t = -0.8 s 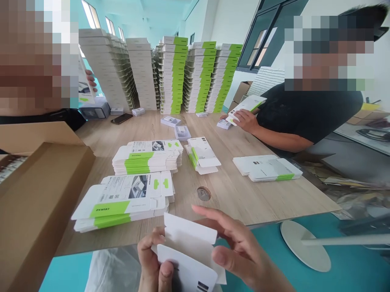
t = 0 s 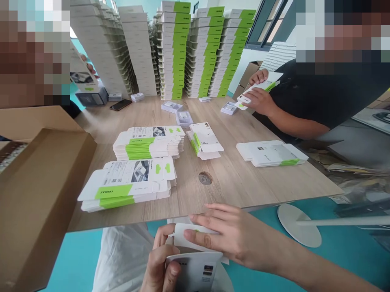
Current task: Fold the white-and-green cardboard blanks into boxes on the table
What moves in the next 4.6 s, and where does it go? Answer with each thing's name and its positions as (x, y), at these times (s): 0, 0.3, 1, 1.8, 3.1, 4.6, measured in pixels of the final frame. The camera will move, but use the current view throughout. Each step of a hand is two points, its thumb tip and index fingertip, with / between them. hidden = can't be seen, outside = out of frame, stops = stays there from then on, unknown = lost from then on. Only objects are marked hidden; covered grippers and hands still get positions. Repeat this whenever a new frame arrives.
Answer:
white-and-green cardboard box: (196, 264) (209, 275) (196, 275) (190, 267) (193, 232) (185, 199)
left hand: (171, 260)/(181, 253) (186, 272)/(193, 254) unknown
right hand: (207, 241)/(178, 237) (234, 281)/(198, 276) (193, 245)/(216, 251) (199, 240)/(197, 228) (249, 225)/(205, 201) (204, 178)/(204, 184)

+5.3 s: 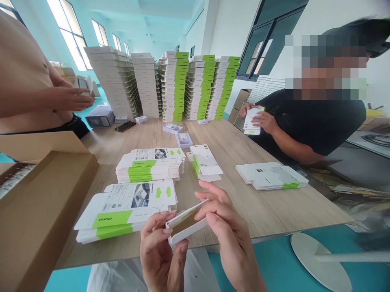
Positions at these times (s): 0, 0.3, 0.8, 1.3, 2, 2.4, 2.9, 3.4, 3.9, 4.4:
white-and-green cardboard box: (189, 225) (187, 229) (181, 225) (187, 214) (184, 210) (184, 210) (184, 212) (179, 212) (186, 207) (184, 218)
left hand: (179, 237)/(168, 232) (181, 242)/(174, 238) (176, 232)/(178, 226) (170, 213)/(177, 221) (172, 215)/(168, 211) (168, 213)/(171, 217) (167, 207)/(162, 214) (161, 208)/(159, 209) (178, 211)/(173, 202) (192, 218)/(185, 208)
right hand: (207, 208)/(200, 219) (194, 226)/(184, 238) (186, 217)/(174, 222) (192, 209)/(189, 205) (195, 196)/(194, 208) (194, 196)/(195, 202) (199, 199)/(198, 201) (191, 199)/(189, 194) (196, 194)/(194, 195) (190, 225)/(181, 213)

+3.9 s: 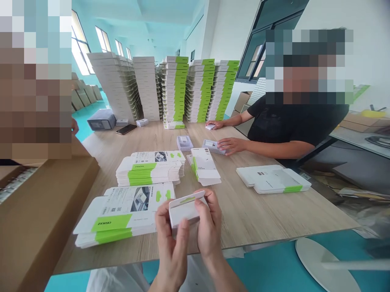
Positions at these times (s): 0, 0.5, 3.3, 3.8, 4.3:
white-and-green cardboard box: (186, 211) (183, 222) (207, 187) (208, 188) (204, 187)
left hand: (177, 215)/(173, 205) (192, 222)/(185, 211) unknown
right hand: (196, 197)/(194, 198) (189, 230)/(181, 217) (220, 167)/(206, 168) (217, 173)/(209, 171) (215, 172)/(207, 166)

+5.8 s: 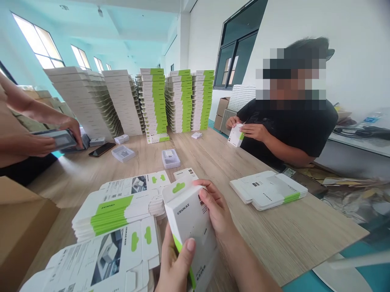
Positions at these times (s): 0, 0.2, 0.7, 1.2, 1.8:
white-and-green cardboard box: (193, 231) (194, 231) (184, 219) (192, 184) (188, 178)
right hand: (199, 188)/(192, 186) (202, 187)/(194, 182) (191, 212)/(186, 205) (204, 180)/(205, 176) (193, 195)/(187, 182)

